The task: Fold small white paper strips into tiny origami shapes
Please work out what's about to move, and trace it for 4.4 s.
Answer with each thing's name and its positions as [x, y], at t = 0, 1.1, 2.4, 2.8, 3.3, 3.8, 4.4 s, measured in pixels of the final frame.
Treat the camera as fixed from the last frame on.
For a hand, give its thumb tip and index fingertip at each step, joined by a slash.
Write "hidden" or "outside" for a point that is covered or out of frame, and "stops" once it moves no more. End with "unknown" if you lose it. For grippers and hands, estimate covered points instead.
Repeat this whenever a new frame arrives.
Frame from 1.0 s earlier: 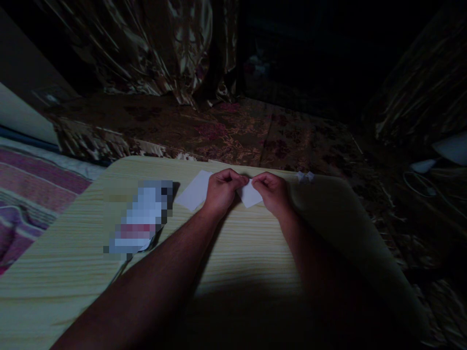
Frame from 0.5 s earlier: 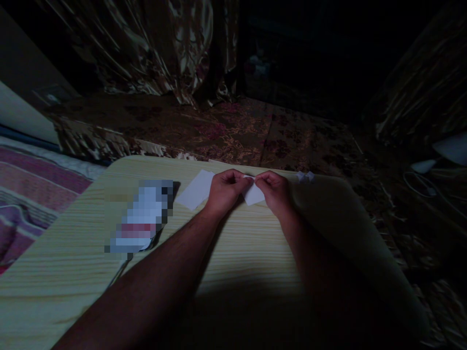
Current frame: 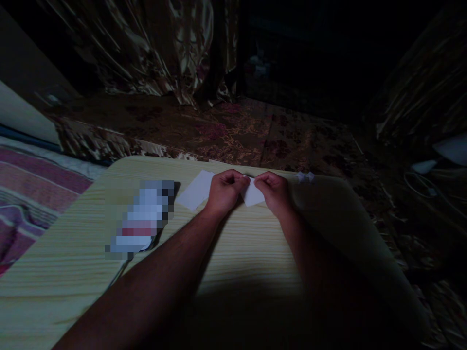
small folded white paper: [253, 193] [253, 196] [253, 197] [254, 180] [254, 174] [249, 173] [251, 173]
left hand: [249, 179]/[246, 182] [249, 180]/[244, 185] [247, 180]/[246, 185] [242, 173]/[240, 176] [244, 178]/[240, 167] [243, 174]/[238, 168] [251, 183]/[245, 172]
right hand: [256, 181]/[256, 183] [254, 182]/[255, 184] [255, 183]/[257, 185] [254, 179]/[256, 178] [262, 174]/[263, 175] stops

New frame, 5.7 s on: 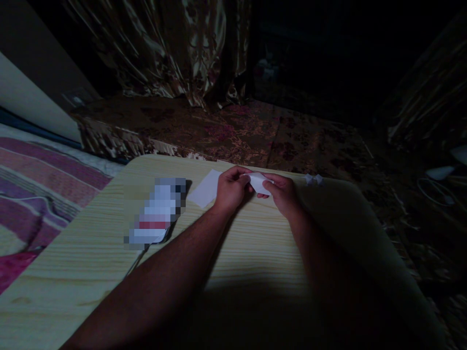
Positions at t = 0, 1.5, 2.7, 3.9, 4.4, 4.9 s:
left hand: [251, 177]/[252, 175] [249, 175]/[252, 174] [258, 179]/[256, 165] [260, 181]/[259, 175] stops
right hand: [264, 181]/[256, 175] [267, 181]/[258, 176] [259, 183]/[258, 179] [262, 179]/[265, 178] [261, 180]/[265, 179] [265, 178]/[267, 183]

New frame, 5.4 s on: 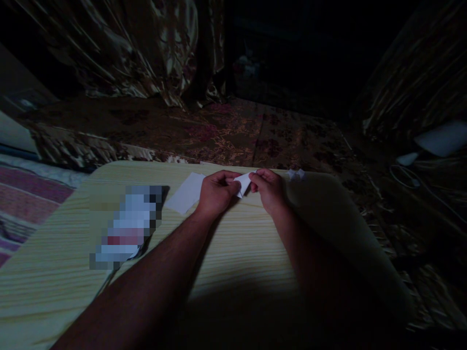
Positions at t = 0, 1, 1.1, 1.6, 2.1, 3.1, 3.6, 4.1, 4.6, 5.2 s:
small folded white paper: [244, 183] [244, 183] [244, 183] [245, 184] [243, 182] [237, 177] [241, 177] [235, 173] [238, 175] [243, 178]
left hand: [243, 183]/[241, 177] [242, 183]/[240, 176] [242, 183]/[240, 177] [244, 184]/[242, 179] [243, 182]/[240, 176] [236, 178]/[232, 169] [238, 179]/[235, 171] [233, 176]/[229, 167] [235, 177]/[232, 169] [247, 187]/[244, 190]
right hand: [250, 173]/[253, 178] [251, 174]/[253, 179] [251, 174]/[253, 179] [256, 169]/[256, 175] [246, 176]/[250, 184] [238, 184]/[242, 190] [238, 186]/[242, 191] [236, 184]/[243, 194] [238, 184]/[244, 189] [245, 182]/[251, 185]

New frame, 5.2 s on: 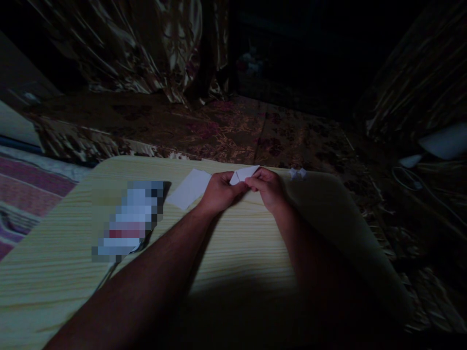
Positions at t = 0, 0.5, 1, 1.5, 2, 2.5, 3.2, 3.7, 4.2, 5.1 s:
small folded white paper: [244, 175] [245, 177] [245, 176] [244, 180] [241, 184] [241, 186] [240, 180] [237, 176] [241, 181] [242, 184]
left hand: [249, 184]/[246, 187] [248, 188]/[246, 191] [249, 186]/[248, 188] [241, 180]/[239, 175] [239, 178]/[239, 175] [239, 176]/[238, 175] [239, 175]/[236, 170] [237, 174]/[232, 167] [242, 178]/[239, 173] [241, 178]/[239, 175]
right hand: [247, 179]/[253, 183] [256, 172]/[259, 174] [250, 174]/[255, 182] [245, 179]/[248, 180] [246, 179]/[241, 175] [247, 180]/[241, 179] [245, 178]/[247, 180] [241, 180]/[245, 174] [244, 177]/[246, 180] [243, 179]/[246, 180]

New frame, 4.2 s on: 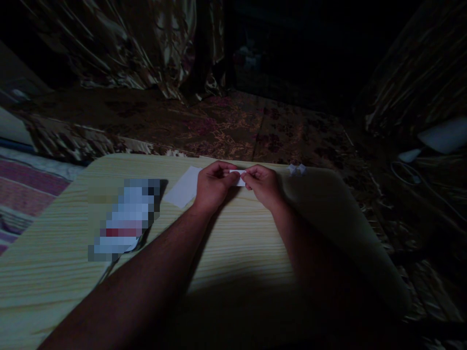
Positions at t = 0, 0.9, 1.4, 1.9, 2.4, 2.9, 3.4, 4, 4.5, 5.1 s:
left hand: [240, 174]/[237, 169] [239, 175]/[236, 172] [239, 175]/[237, 172] [239, 175]/[237, 172] [239, 176]/[237, 173] [240, 177]/[239, 174] [243, 177]/[240, 174] [241, 175]/[238, 176] [237, 175]/[236, 176] [241, 175]/[236, 180]

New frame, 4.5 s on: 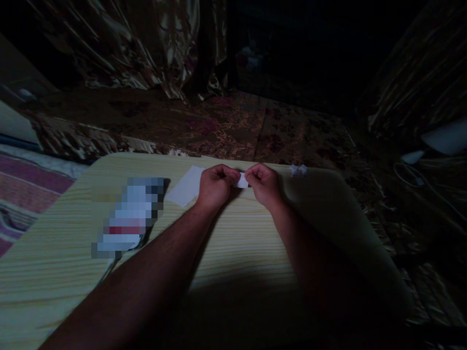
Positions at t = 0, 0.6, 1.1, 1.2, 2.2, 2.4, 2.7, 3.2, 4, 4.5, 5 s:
small folded white paper: [242, 181] [245, 182] [248, 180] [248, 180] [253, 172] [249, 170] [241, 170] [237, 173] [237, 172] [239, 174] [240, 176]
left hand: [239, 174]/[237, 176] [243, 174]/[238, 179] [246, 174]/[239, 185] [247, 174]/[240, 185] [247, 177]/[244, 181] [251, 180]/[246, 179] [239, 173]/[235, 175] [241, 175]/[237, 177] [244, 177]/[241, 177] [248, 181]/[245, 183] [249, 183]/[245, 185]
right hand: [246, 173]/[247, 176] [248, 174]/[249, 176] [252, 173]/[252, 174] [252, 172]/[252, 174] [259, 167]/[258, 168] [257, 166]/[257, 167] [248, 173]/[250, 174] [244, 177]/[247, 177] [246, 178]/[249, 179] stops

